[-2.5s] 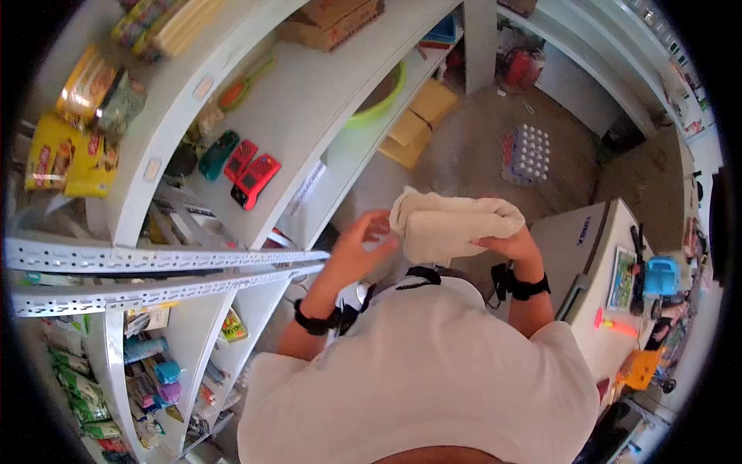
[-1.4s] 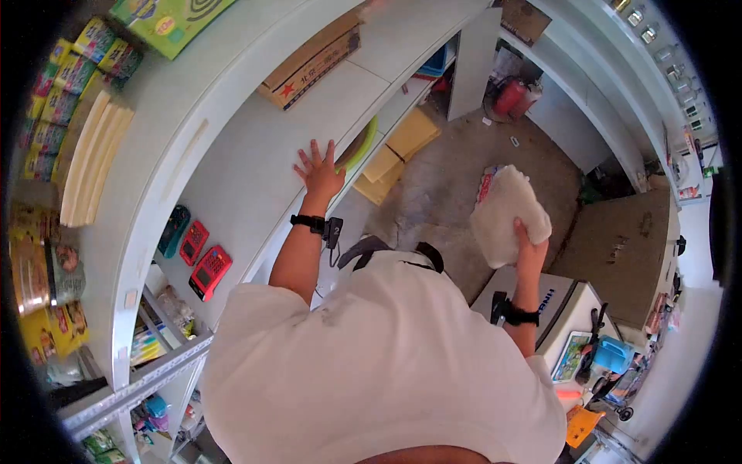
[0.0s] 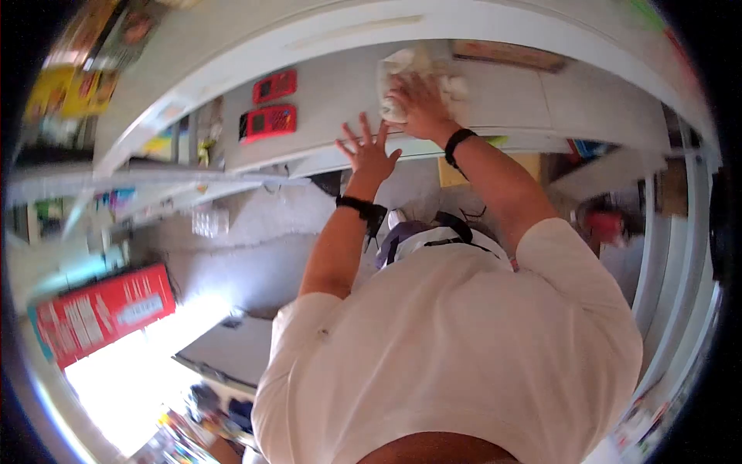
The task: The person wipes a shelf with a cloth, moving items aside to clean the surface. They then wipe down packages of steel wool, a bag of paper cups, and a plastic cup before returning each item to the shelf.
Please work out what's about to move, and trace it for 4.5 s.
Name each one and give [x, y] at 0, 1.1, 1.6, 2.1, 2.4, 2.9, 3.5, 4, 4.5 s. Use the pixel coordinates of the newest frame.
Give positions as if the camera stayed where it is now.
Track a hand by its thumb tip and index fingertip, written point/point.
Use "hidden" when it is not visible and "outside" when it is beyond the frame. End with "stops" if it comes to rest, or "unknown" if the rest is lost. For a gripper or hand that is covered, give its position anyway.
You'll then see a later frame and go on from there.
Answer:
beige cloth: [417, 86] [635, 141] [605, 134] [547, 113] [582, 118] [642, 142] [611, 132] [644, 182] [681, 86]
left hand: [399, 151]/[384, 122] [507, 135]/[498, 108] [501, 152]/[508, 114] [485, 156]/[504, 125] [498, 152]/[504, 123] [532, 145]/[529, 115] [527, 155]/[527, 115] [587, 146]/[612, 138] [506, 13]/outside
right hand: [391, 121]/[390, 92] [619, 134]/[629, 127] [582, 123]/[595, 114] [517, 131]/[528, 108] [561, 136]/[568, 114] [628, 133]/[638, 125] [589, 137]/[600, 120] [660, 187]/[655, 183] [646, 103]/[669, 72]

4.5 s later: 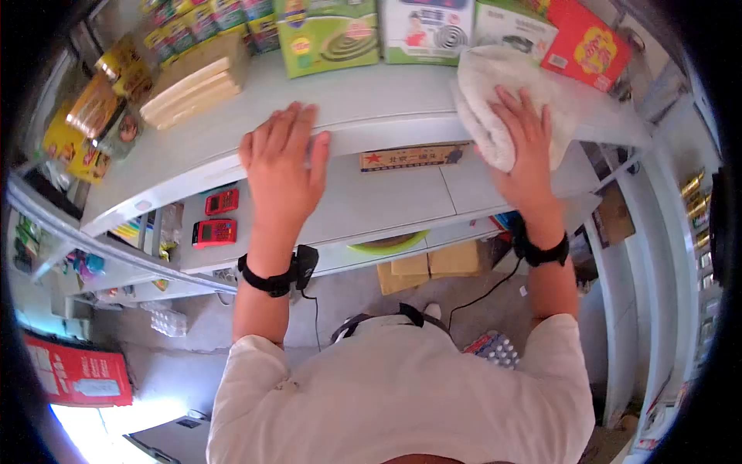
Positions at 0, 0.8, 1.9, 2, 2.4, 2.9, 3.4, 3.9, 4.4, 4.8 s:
beige cloth: [510, 107] [489, 104] [630, 128] [628, 129] [617, 123] [553, 120] [610, 134] [623, 143] [633, 132] [609, 130]
left hand: [322, 135]/[315, 106] [327, 128]/[317, 107] [509, 115]/[489, 100] [506, 114]/[488, 100] [494, 118]/[485, 101] [489, 139]/[494, 107] [504, 123]/[493, 104] [556, 130]/[552, 111] [545, 134]/[549, 111] [542, 138]/[551, 113]
right hand: [480, 147]/[492, 103] [461, 150]/[476, 99] [627, 125]/[629, 116] [630, 133]/[632, 127] [619, 127]/[617, 122] [549, 139]/[548, 117] [623, 135]/[615, 129] [641, 137]/[637, 132] [644, 129]/[639, 126] [614, 120]/[612, 122]

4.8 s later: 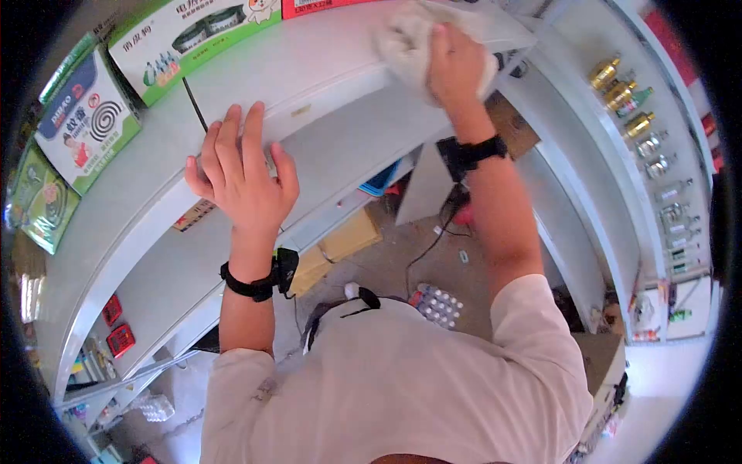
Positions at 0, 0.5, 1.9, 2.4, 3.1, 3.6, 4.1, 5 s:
beige cloth: [429, 49] [308, 79] [509, 40] [503, 34] [195, 169] [113, 268] [114, 239] [73, 333]
left hand: [269, 146]/[258, 106] [267, 169]/[254, 120] [422, 55]/[405, 41] [420, 76]/[420, 42] [106, 283]/[83, 271] [109, 299]/[84, 291] [106, 307]/[82, 285] [87, 398]/[71, 390]
right hand: [430, 31]/[435, 34] [317, 76]/[325, 67] [532, 35]/[518, 32] [517, 28]/[511, 29] [200, 201]/[195, 149] [137, 304]/[90, 264] [146, 288]/[98, 255] [87, 332]/[59, 331]

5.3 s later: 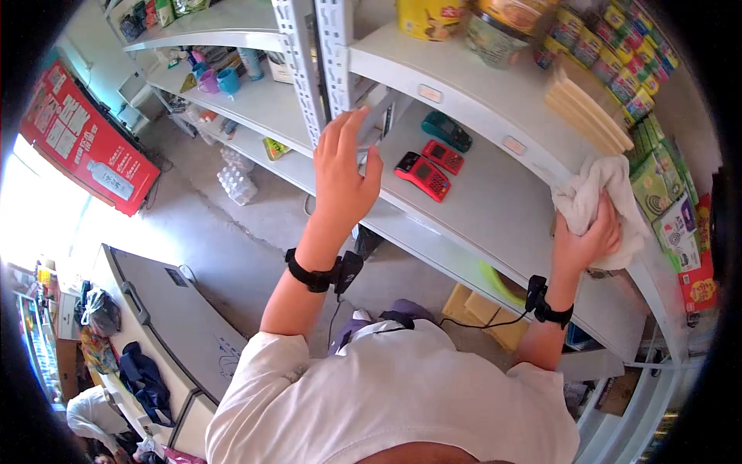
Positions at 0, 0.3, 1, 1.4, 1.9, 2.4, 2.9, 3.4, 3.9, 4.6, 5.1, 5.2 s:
beige cloth: [601, 209] [552, 157] [475, 99] [229, 63] [193, 28] [224, 26] [238, 30] [250, 33] [244, 31] [171, 74] [152, 83] [151, 87]
green-topped steel wool package: hidden hidden outside outside outside outside outside outside outside [175, 59] [177, 74] [181, 81]
left hand: [370, 151]/[367, 112] [313, 152]/[312, 122] [223, 33]/[224, 18] [205, 37]/[207, 24] [197, 48]/[198, 29] [197, 45]/[200, 28] outside outside outside [155, 65]/[174, 49] [154, 82]/[177, 67] [164, 82]/[184, 68]
right hand: [566, 200]/[601, 191] [516, 152]/[550, 142] [444, 105]/[482, 107] [234, 73]/[243, 50] [189, 45]/[194, 24] [221, 46]/[225, 24] [227, 57]/[226, 26] [241, 61]/[227, 35] [237, 57]/[225, 32] [177, 71]/[183, 58] [161, 82]/[169, 71] [154, 91]/[159, 77]

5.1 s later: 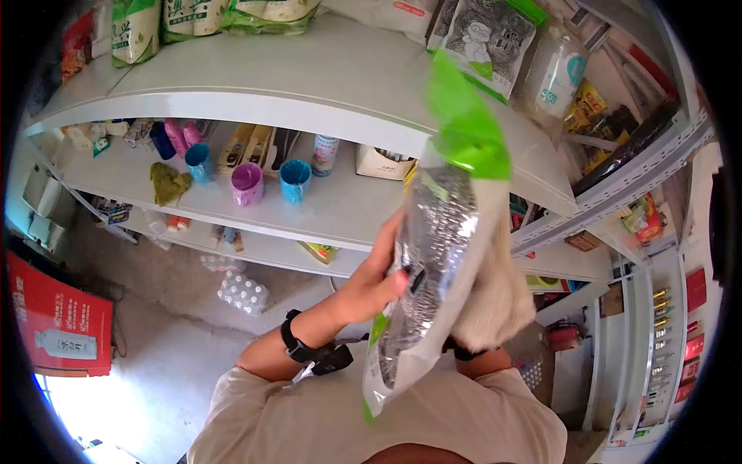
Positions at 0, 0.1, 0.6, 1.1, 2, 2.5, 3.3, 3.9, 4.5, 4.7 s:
beige cloth: [496, 290] [472, 296] [536, 312] [556, 328] [524, 329] [431, 318] [506, 272] [528, 273] stops
green-topped steel wool package: [441, 238] [404, 241] [472, 225] [541, 262] [472, 233] [363, 253] [421, 232] [517, 188] [590, 115] [575, 88]
left hand: [409, 272]/[410, 215] [412, 260]/[413, 213] [497, 299]/[504, 269] [537, 301]/[538, 269] [415, 328]/[378, 251] [388, 348]/[395, 297] [431, 319]/[438, 280] [501, 281]/[495, 247] [565, 76]/[546, 29] [526, 29]/outside
right hand: [424, 266]/[429, 233] [419, 293]/[428, 256] [515, 345]/[535, 314] [551, 338]/[555, 324] [502, 338]/[523, 324] [410, 358]/[426, 344] [486, 297]/[500, 278] [510, 303]/[530, 290] [523, 289]/[538, 278] [524, 286]/[537, 274]

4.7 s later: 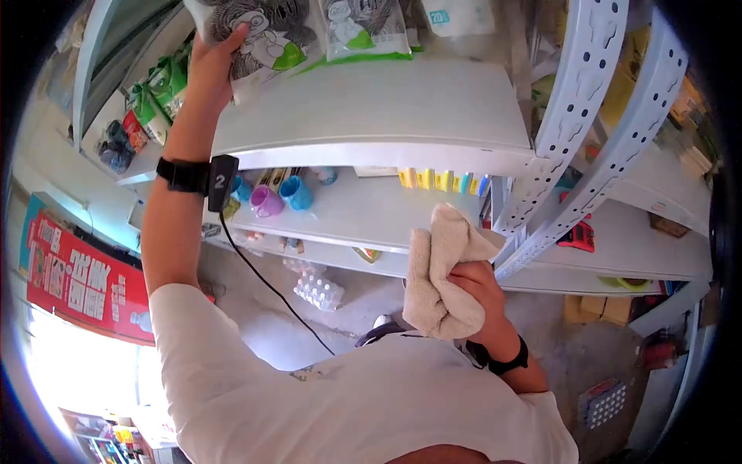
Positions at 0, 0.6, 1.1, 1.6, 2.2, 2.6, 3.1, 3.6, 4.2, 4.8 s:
beige cloth: [446, 274] [431, 254] [428, 255] [407, 258] [475, 300] [474, 295] [460, 290] [357, 334] [246, 358] [228, 328]
green-topped steel wool package: [261, 37] [295, 13] [282, 37] [242, 60] [223, 53] stops
green-topped steel wool package: [365, 27] [365, 27] [365, 27] [365, 27] [364, 19] [330, 36] [269, 181] [361, 251] [245, 298] [204, 289]
left hand: [245, 27]/[236, 11] [302, 19]/[297, 28] [278, 29]/[282, 34] [270, 38]/[243, 11] [356, 26]/[345, 30] [311, 30]/[319, 27] [302, 279]/[290, 239] [356, 350]/[359, 297] [248, 373]/[244, 339] [227, 352]/[214, 325]
right hand: [439, 292]/[445, 277] [415, 273]/[424, 256] [416, 274]/[423, 257] [393, 278]/[397, 257] [457, 319]/[476, 299] [457, 315]/[477, 293] [443, 307]/[436, 272] [358, 375]/[334, 357] [251, 375]/[235, 358] [237, 352]/[218, 335]

